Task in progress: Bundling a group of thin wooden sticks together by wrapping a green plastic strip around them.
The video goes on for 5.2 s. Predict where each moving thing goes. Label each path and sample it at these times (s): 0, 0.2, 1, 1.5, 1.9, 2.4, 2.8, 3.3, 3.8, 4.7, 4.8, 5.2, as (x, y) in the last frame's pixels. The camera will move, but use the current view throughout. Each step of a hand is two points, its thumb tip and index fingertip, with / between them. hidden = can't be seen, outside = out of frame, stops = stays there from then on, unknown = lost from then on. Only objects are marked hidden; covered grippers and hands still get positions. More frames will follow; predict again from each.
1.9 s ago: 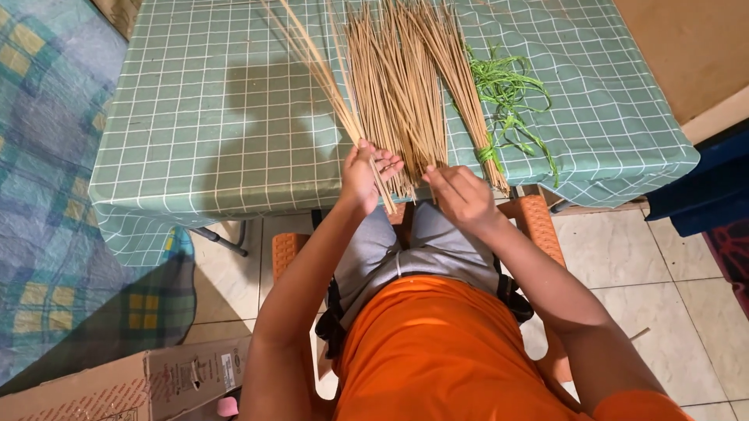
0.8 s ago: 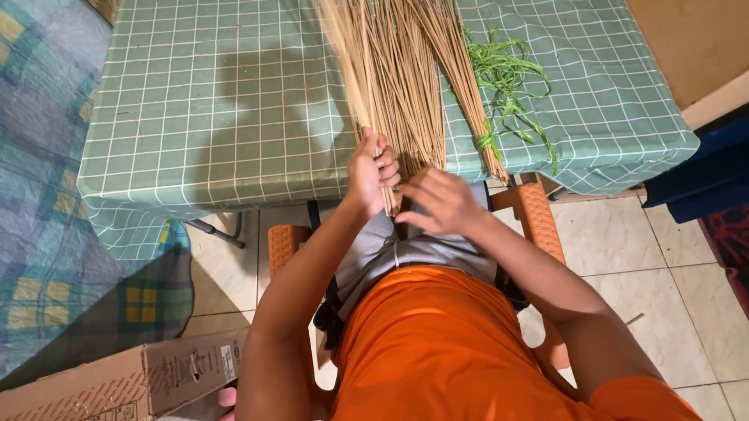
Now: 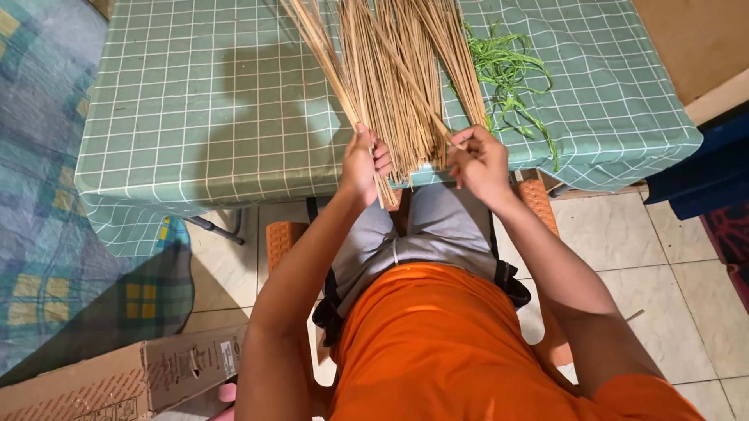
untied bunch of thin wooden sticks: (341, 94) (346, 96) (357, 99) (340, 96) (345, 97) (346, 98) (358, 97) (355, 95) (356, 99) (345, 94) stops
left hand: (354, 125)/(372, 140) (360, 127)/(379, 140) (362, 126)/(384, 144) (346, 120)/(368, 137) (354, 123)/(374, 139) (347, 122)/(361, 128) (361, 129)/(383, 146) (355, 122)/(377, 140) stops
right hand: (456, 151)/(454, 143) (452, 151)/(452, 147) (394, 217)/(395, 196) (430, 176)/(419, 163) (443, 159)/(439, 159) (390, 215)/(386, 203) (391, 211)/(391, 202) (426, 145)/(439, 136) (455, 147)/(454, 153) (397, 203)/(403, 191) (415, 178)/(412, 162) (435, 154)/(430, 153)

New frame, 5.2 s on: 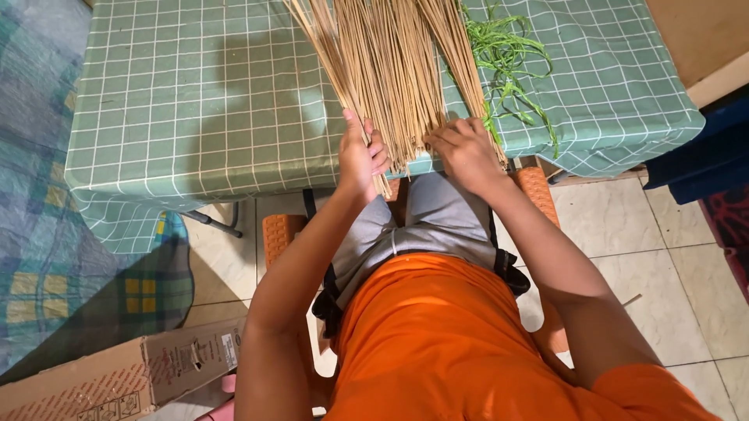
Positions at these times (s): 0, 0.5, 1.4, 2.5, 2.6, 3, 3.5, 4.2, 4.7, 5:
untied bunch of thin wooden sticks: (341, 82) (340, 81) (352, 88) (345, 87) (345, 87) (343, 87) (341, 85) (359, 97) stops
left hand: (341, 114)/(369, 132) (340, 115)/(368, 132) (353, 116)/(380, 113) (349, 115)/(371, 129) (349, 115)/(371, 128) (345, 115)/(368, 129) (353, 118)/(374, 131) (372, 120)/(385, 135) (376, 126)/(386, 141) (362, 115)/(378, 140)
right hand: (433, 144)/(429, 143) (451, 135)/(445, 117) (390, 198)/(404, 193) (430, 153)/(430, 137) (436, 163)/(429, 132) (435, 153)/(441, 121) (448, 152)/(446, 146) (407, 198)/(404, 183) (476, 114)/(483, 90) (473, 106)/(480, 82)

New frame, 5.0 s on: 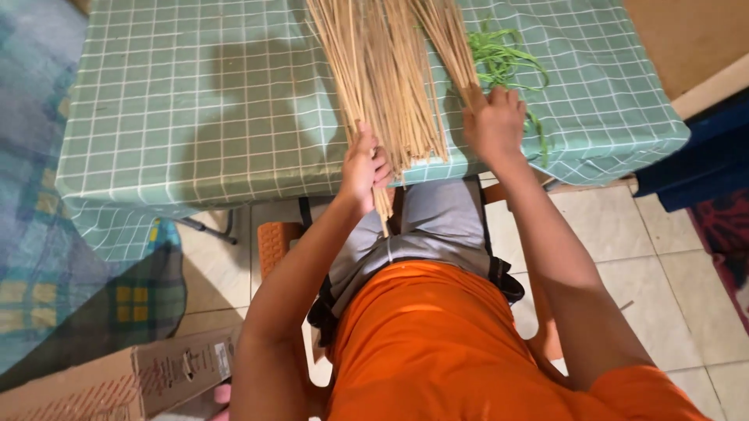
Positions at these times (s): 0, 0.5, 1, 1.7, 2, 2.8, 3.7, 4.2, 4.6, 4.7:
untied bunch of thin wooden sticks: (356, 103) (336, 95) (355, 96) (346, 95) (347, 94) (345, 98) (326, 95) (322, 94) stops
stick bundle tied with green strip: (459, 61) (468, 75) stops
left hand: (359, 122)/(374, 146) (347, 119)/(369, 131) (350, 125)/(380, 143) (341, 124)/(371, 143) (344, 123)/(372, 142) (337, 129)/(360, 119) (336, 114)/(356, 133) (330, 111)/(349, 129) stops
right hand: (468, 113)/(474, 91) (390, 204)/(396, 189) (389, 210)/(394, 191) (440, 164)/(433, 155) (443, 144)/(443, 142) (390, 211)/(396, 210) (456, 146)/(448, 131) (457, 137)/(446, 119) (457, 136)/(446, 111) (456, 136)/(445, 111)

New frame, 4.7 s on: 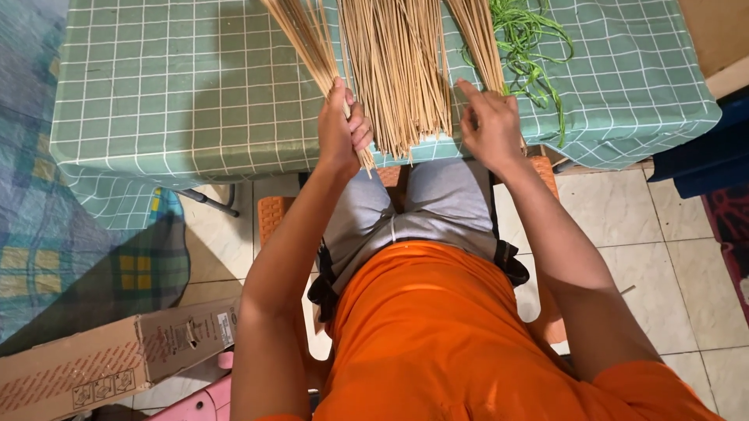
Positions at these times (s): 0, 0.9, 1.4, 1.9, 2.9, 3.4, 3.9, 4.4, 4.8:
untied bunch of thin wooden sticks: (323, 66) (325, 66) (325, 65) (328, 67) (345, 75) stops
left hand: (334, 82)/(350, 102) (344, 86)/(350, 105) (342, 85)/(350, 104) (346, 87)/(352, 105) (377, 96)/(372, 101) (367, 94)/(369, 83) (366, 89)/(368, 92) stops
right hand: (467, 113)/(457, 85) (465, 108)/(451, 90) (465, 109)/(450, 93) (478, 110)/(463, 96) (441, 158)/(416, 146) (438, 141)/(435, 113) (438, 144)/(435, 127) (450, 124)/(448, 123) (462, 113)/(459, 115)

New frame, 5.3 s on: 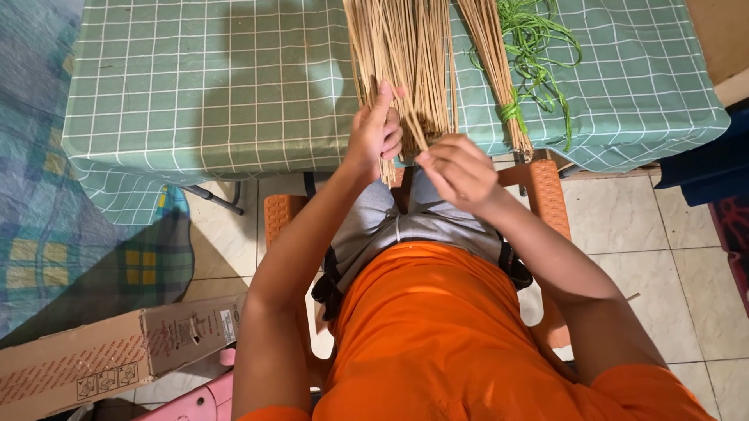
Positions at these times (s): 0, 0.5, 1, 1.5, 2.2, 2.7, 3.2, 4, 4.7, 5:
untied bunch of thin wooden sticks: (373, 70) (375, 76) (357, 76) (361, 72) (349, 69) (348, 70) (352, 72) (358, 72) (355, 72) (349, 66)
left hand: (384, 84)/(408, 95) (387, 91)/(401, 109) (377, 86)/(383, 96) (372, 83)/(386, 98) (368, 79)/(379, 97) (372, 87)/(381, 97) (373, 91)/(374, 100) (368, 83)/(379, 97) (364, 86)/(383, 91) (349, 79)/(377, 99)
right hand: (425, 158)/(426, 165) (405, 164)/(403, 167) (448, 125)/(444, 129) (460, 117)/(456, 120) (463, 122)/(473, 91) (459, 142)/(451, 136) (457, 154)/(451, 128) (448, 137)/(446, 130) (394, 185)/(393, 169) (403, 174)/(398, 152)

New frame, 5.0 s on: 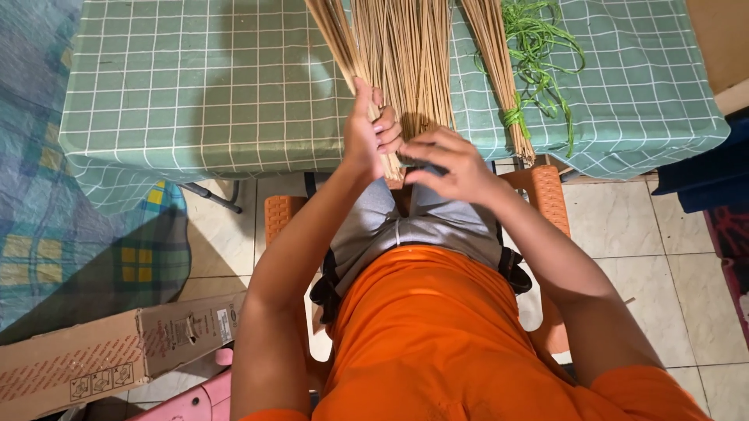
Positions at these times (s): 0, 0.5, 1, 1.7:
untied bunch of thin wooden sticks: (353, 68) (343, 62) (365, 74) (375, 74)
left hand: (353, 81)/(380, 102) (348, 79)/(369, 105) (378, 97)/(395, 110) (370, 97)/(395, 120)
right hand: (406, 178)/(400, 155) (453, 147)/(448, 141) (425, 174)/(428, 176) (400, 193)/(403, 183)

